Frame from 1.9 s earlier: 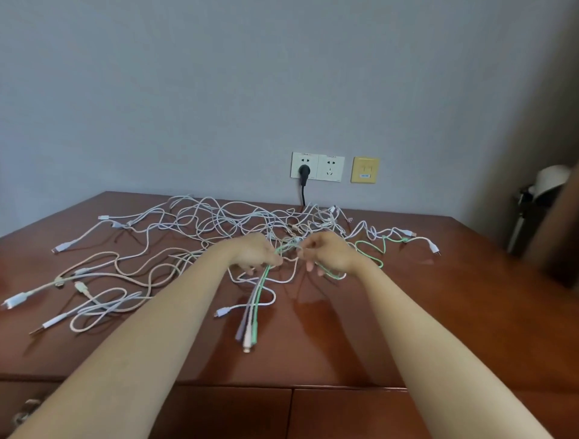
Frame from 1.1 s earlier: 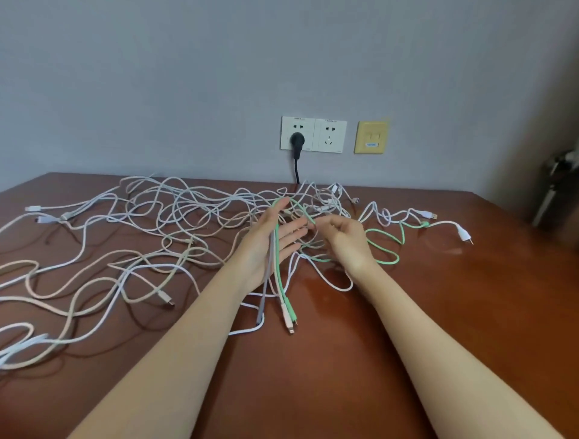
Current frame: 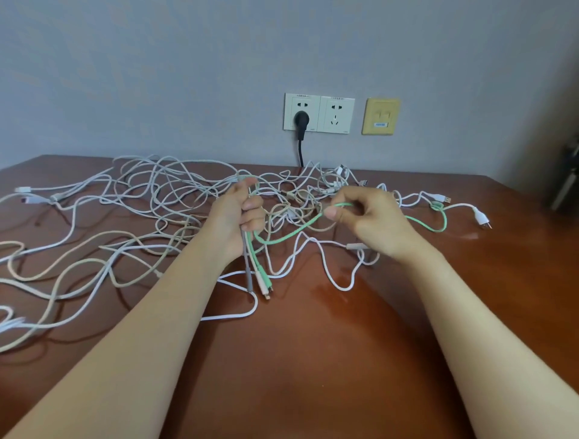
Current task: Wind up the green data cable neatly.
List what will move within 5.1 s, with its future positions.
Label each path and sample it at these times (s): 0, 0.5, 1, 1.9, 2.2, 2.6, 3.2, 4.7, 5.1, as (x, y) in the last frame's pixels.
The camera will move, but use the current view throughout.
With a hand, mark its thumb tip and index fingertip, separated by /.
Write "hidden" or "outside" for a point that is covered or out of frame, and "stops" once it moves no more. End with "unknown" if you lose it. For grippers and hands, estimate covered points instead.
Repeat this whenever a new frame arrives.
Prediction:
green multi-head data cable: (285, 235) (313, 220) (306, 225) (278, 198) (276, 202) (275, 205) (258, 222) (308, 220) (297, 210)
right hand: (321, 209)/(332, 218) (316, 188)/(316, 202) (316, 190)/(318, 203) (294, 210)/(288, 201) (295, 218)/(288, 212) (288, 221)/(291, 221) (286, 223)/(299, 231) (323, 211)/(312, 199) (322, 190)/(324, 202)

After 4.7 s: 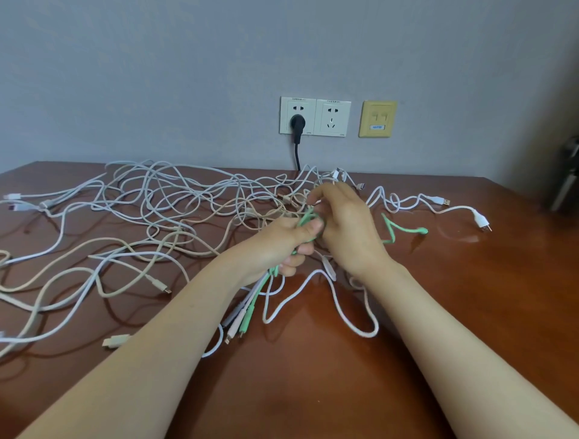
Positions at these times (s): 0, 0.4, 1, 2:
green multi-head data cable: (303, 224) (292, 215) (281, 201) (256, 217)
right hand: (319, 215)/(307, 203) (318, 194)/(320, 206) (299, 213)/(303, 225) (294, 214)/(286, 215)

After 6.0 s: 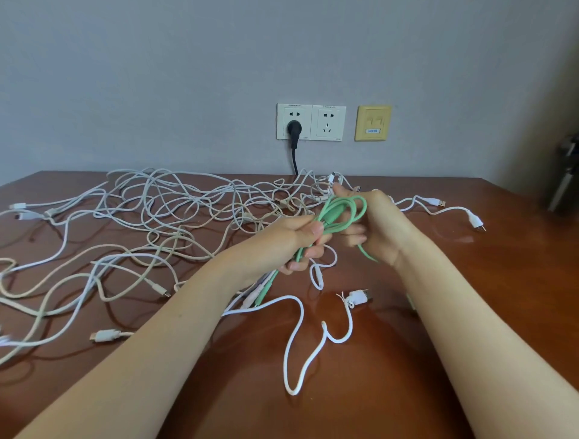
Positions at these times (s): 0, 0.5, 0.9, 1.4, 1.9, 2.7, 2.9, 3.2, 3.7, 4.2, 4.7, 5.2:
green multi-head data cable: (330, 217) (293, 196) (290, 205) (313, 236) (306, 190) (302, 235) (316, 239) (320, 217) (274, 198) (309, 200) (309, 188) (301, 193)
left hand: (318, 223)/(315, 237) (284, 199)/(290, 219) (281, 203)/(275, 210) (293, 227)/(298, 230) (289, 192)/(292, 195) (289, 219)/(294, 217) (299, 223)/(308, 224) (295, 209)/(305, 208) (260, 201)/(269, 184) (287, 212)/(312, 196) (303, 188)/(318, 196) (293, 189)/(307, 189)

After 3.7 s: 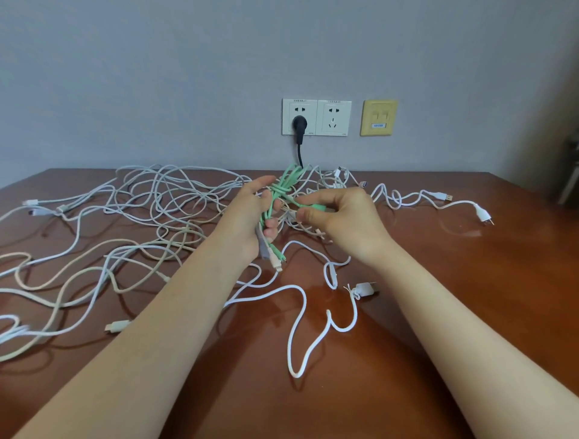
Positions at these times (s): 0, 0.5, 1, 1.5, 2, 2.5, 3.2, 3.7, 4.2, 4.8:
green multi-head data cable: (282, 192) (317, 194) (315, 179) (307, 183) (322, 189) (327, 191) (319, 190) (319, 189) (306, 186) (319, 194)
left hand: (267, 195)/(277, 178) (295, 206)/(319, 190) (311, 182)/(326, 190) (301, 184)/(315, 183) (317, 194)/(324, 171) (324, 198)/(336, 171) (312, 188)/(312, 175) (310, 190)/(313, 200) (293, 194)/(303, 202) (294, 206)/(301, 215)
right hand: (297, 209)/(293, 199) (310, 193)/(328, 182) (323, 168)/(310, 173) (305, 183)/(306, 187) (317, 180)/(330, 189) (325, 177)/(339, 187) (320, 176)/(314, 176) (319, 184)/(318, 180) (292, 209)/(291, 207) (299, 218)/(303, 209)

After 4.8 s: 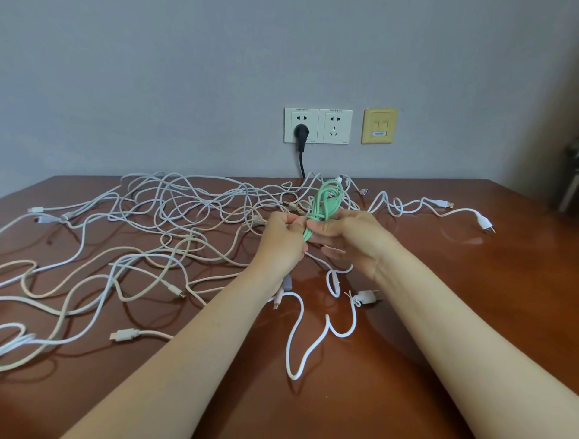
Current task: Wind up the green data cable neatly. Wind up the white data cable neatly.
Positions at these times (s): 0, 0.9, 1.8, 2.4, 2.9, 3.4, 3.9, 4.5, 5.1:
green multi-head data cable: (323, 205) (329, 194) (5, 144) outside outside outside stops
white data cable: (14, 339) (14, 339) (14, 339) (14, 339) (14, 339) (14, 339) (17, 347) (52, 243) (239, 184)
left hand: (297, 214)/(304, 223) (303, 201)/(315, 200) (30, 144)/(4, 130) outside outside outside outside (16, 189)/outside (173, 123)/(175, 115)
right hand: (302, 227)/(306, 218) (319, 196)/(321, 195) (83, 185)/(80, 161) outside outside outside (13, 321)/(20, 316) (45, 217)/(22, 231) (324, 198)/(303, 203)

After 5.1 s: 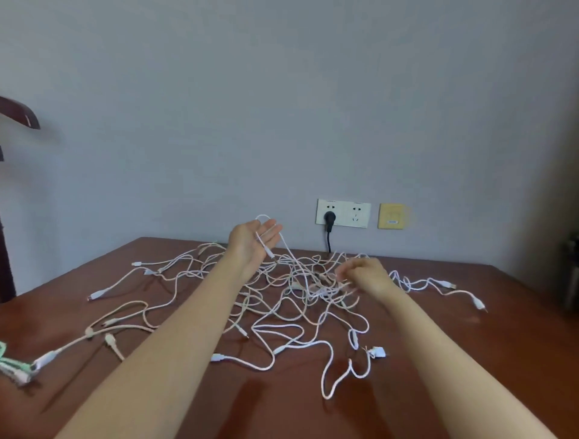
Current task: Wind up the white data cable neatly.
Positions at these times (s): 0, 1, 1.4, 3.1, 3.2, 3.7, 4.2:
white data cable: (294, 262) (343, 284) (335, 298) (346, 300) (347, 298) (340, 285) (341, 286)
left hand: (260, 225)/(266, 223) (338, 272)/(342, 274) (333, 281)/(340, 285) (355, 313)/(355, 316) (345, 294)/(351, 305) (332, 289)/(341, 298) (337, 292)/(346, 298)
right hand: (349, 276)/(335, 279) (353, 286)/(344, 287) (334, 300)/(336, 304) (348, 288)/(344, 285) (353, 287)/(344, 286) (347, 288)/(351, 282) (354, 280)/(353, 283)

